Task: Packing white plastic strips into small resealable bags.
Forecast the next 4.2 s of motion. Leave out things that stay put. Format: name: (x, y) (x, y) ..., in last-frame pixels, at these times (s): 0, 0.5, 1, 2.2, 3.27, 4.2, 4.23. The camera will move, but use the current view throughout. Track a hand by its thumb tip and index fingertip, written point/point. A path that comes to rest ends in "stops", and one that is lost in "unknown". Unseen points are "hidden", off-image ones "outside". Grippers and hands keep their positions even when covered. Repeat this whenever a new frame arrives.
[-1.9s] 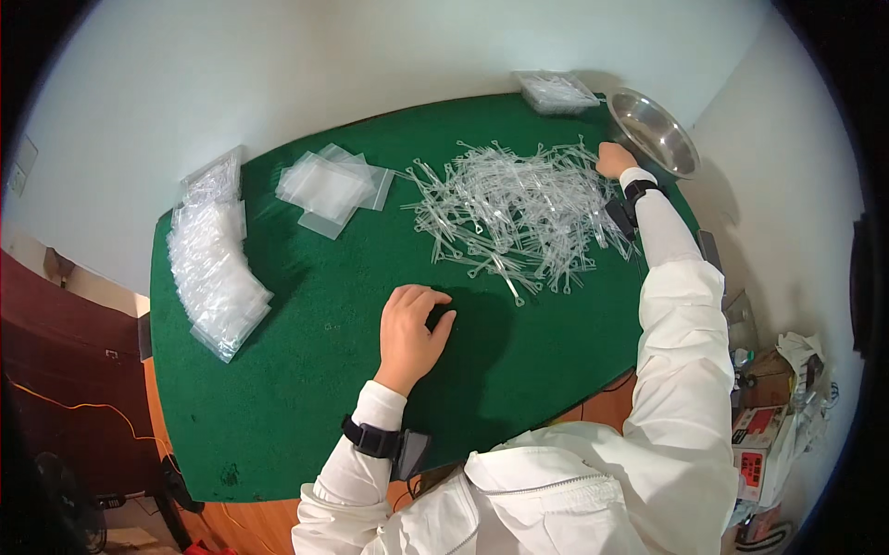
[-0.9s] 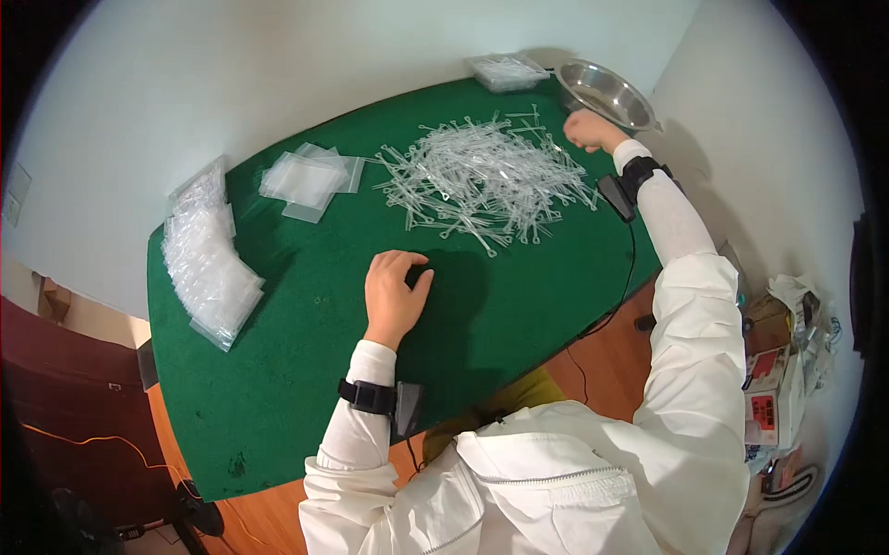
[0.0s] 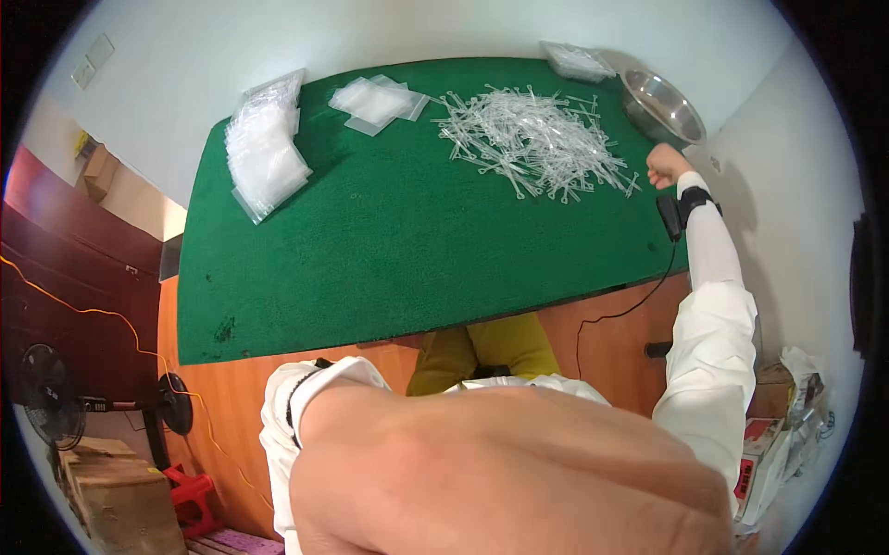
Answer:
right hand: (647, 162)/(647, 164) (613, 159)/(615, 161) (612, 162)/(612, 154) (586, 141)/(594, 118) (508, 156)/(510, 153) (442, 171)/(439, 180) (441, 172)/(439, 183)

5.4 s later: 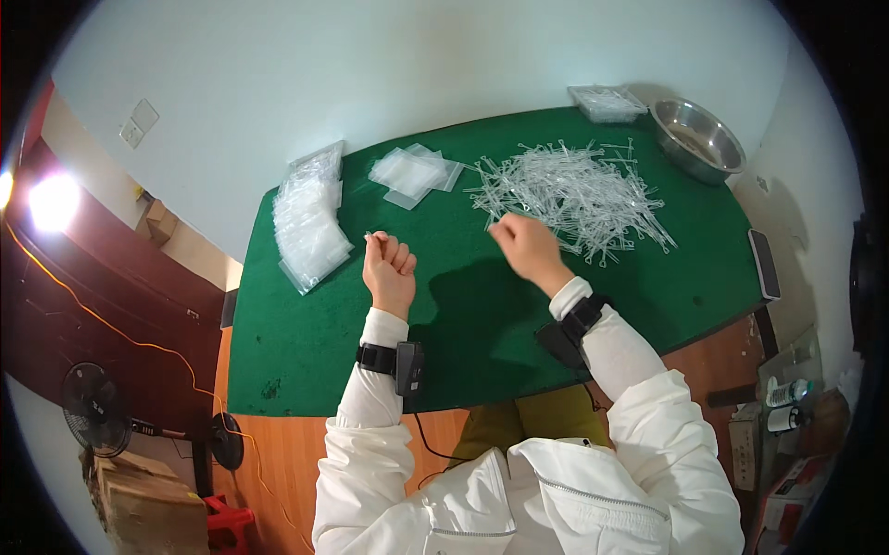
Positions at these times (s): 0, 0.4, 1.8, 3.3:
bunch of white plastic strips: (375, 244) (399, 239) (394, 240) (437, 239)
left hand: (367, 233)/(385, 238) (391, 229)/(409, 242) (392, 230)/(411, 234) (430, 233)/(455, 220)
right hand: (489, 236)/(498, 242) (512, 232)/(524, 228) (489, 249)/(489, 242) (461, 262)/(470, 275)

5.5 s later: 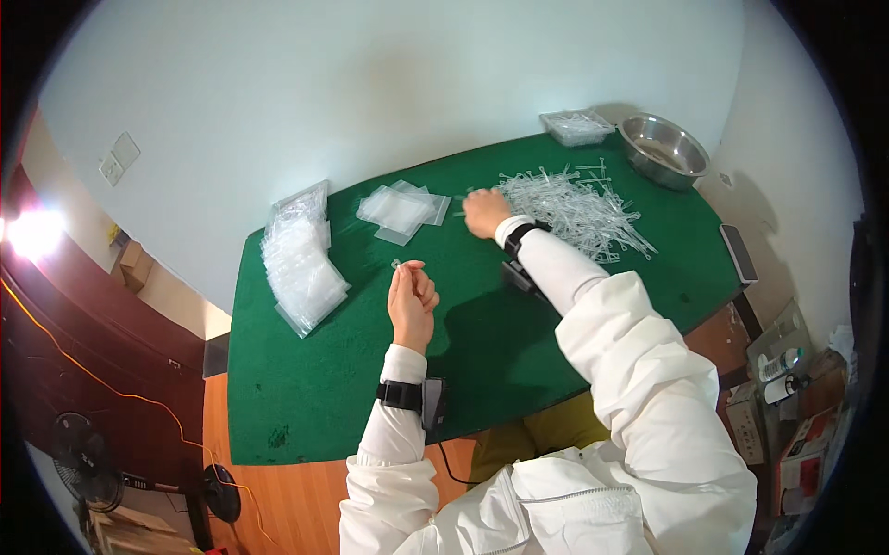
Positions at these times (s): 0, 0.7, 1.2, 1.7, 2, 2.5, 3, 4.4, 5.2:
bunch of white plastic strips: (403, 271) (408, 270) (410, 267) (412, 270) (434, 271) (438, 272) (385, 275) (426, 269) (397, 269)
white plastic strip: hidden hidden (551, 147) (448, 255) hidden hidden hidden hidden hidden
left hand: (399, 265)/(419, 266) (405, 264)/(427, 267) (408, 260)/(426, 261) (411, 264)/(432, 260) (431, 266)/(456, 262) (438, 269)/(459, 270) (379, 270)/(397, 270) (415, 266)/(433, 260) (395, 267)/(409, 264)
right hand: (469, 213)/(468, 207) (549, 179)/(558, 179) (547, 147)/(549, 148) (458, 268)/(452, 268) (452, 285)/(449, 286) (448, 285)/(449, 291) (518, 235)/(520, 228) (450, 289)/(452, 300) (471, 266)/(481, 267)

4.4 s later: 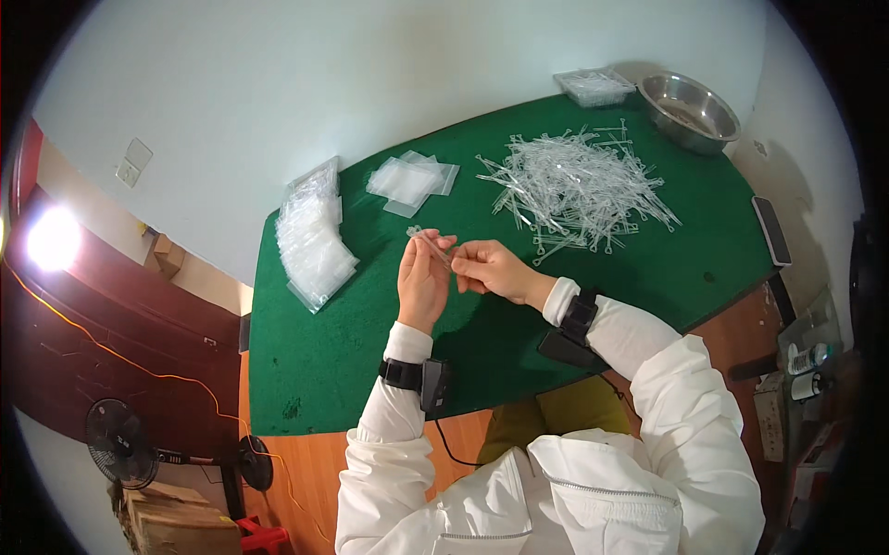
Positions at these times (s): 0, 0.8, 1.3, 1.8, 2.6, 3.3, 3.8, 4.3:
bunch of white plastic strips: (428, 243) (401, 243) (411, 244) (419, 244) (433, 244) (441, 241) (404, 247) (409, 246)
left hand: (417, 240)/(435, 233) (398, 241)/(413, 237) (412, 240)/(427, 238) unknown
right hand: (453, 262)/(456, 274) (478, 237)/(490, 237) (522, 216)/(534, 212) (515, 215)/(524, 214) (462, 253)/(460, 261) (461, 259)/(460, 263) (526, 201)/(531, 197) (523, 202)/(527, 202)

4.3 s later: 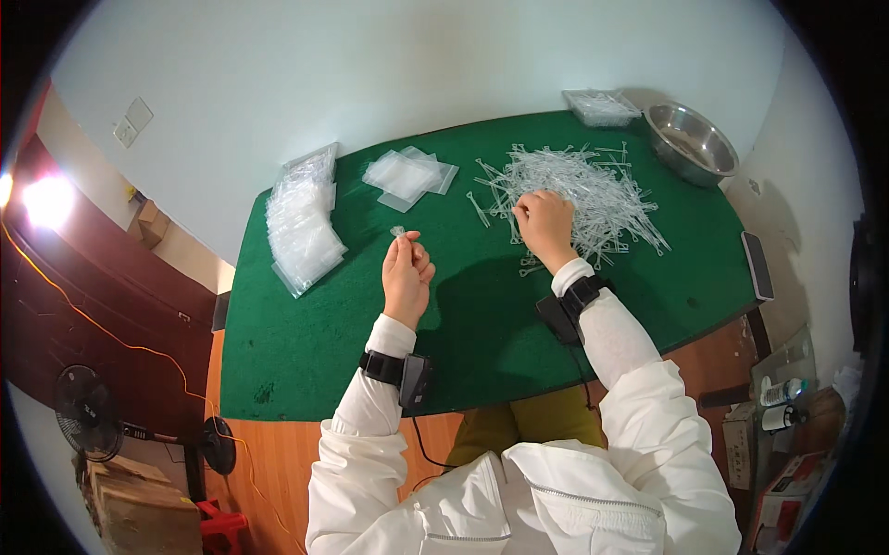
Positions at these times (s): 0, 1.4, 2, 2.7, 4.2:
bunch of white plastic strips: (401, 239) (438, 238) (449, 242) (391, 242) (431, 242)
white plastic strip: (478, 210) (478, 210) (478, 210) (475, 214) (443, 235)
left hand: (400, 235)/(417, 237) (433, 238)/(452, 245) (449, 245)/(468, 255) (390, 235)/(405, 239) (429, 238)/(450, 239)
right hand: (519, 209)/(523, 210) (452, 271)/(451, 272) (455, 259)/(450, 265) (479, 231)/(486, 228) (463, 250)/(465, 262)

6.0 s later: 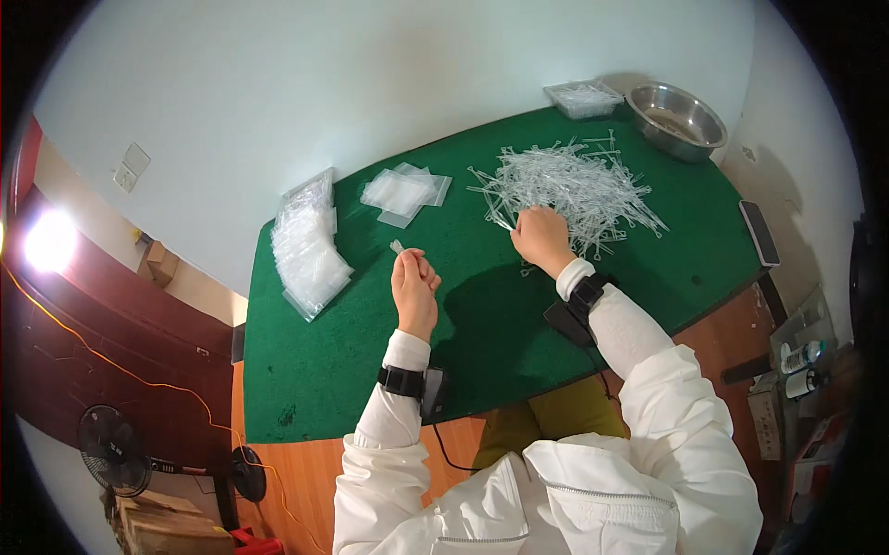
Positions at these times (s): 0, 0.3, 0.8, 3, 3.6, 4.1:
bunch of white plastic strips: (404, 255) (406, 255) (406, 254) (434, 251) (429, 251) (427, 257)
white plastic strip: (504, 222) (493, 231) (472, 248) hidden hidden hidden
white plastic strip: hidden hidden hidden hidden (530, 234) (481, 218)
left hand: (405, 250)/(422, 255) (408, 250)/(423, 252) (411, 250)/(427, 253) (439, 252)/(451, 261) (434, 249)/(448, 255) (426, 249)/(443, 253)
right hand: (514, 232)/(525, 231) (516, 223)/(525, 228) (483, 238)/(480, 240) (548, 246)/(543, 239) (531, 212)/(534, 215) (491, 231)/(487, 242)

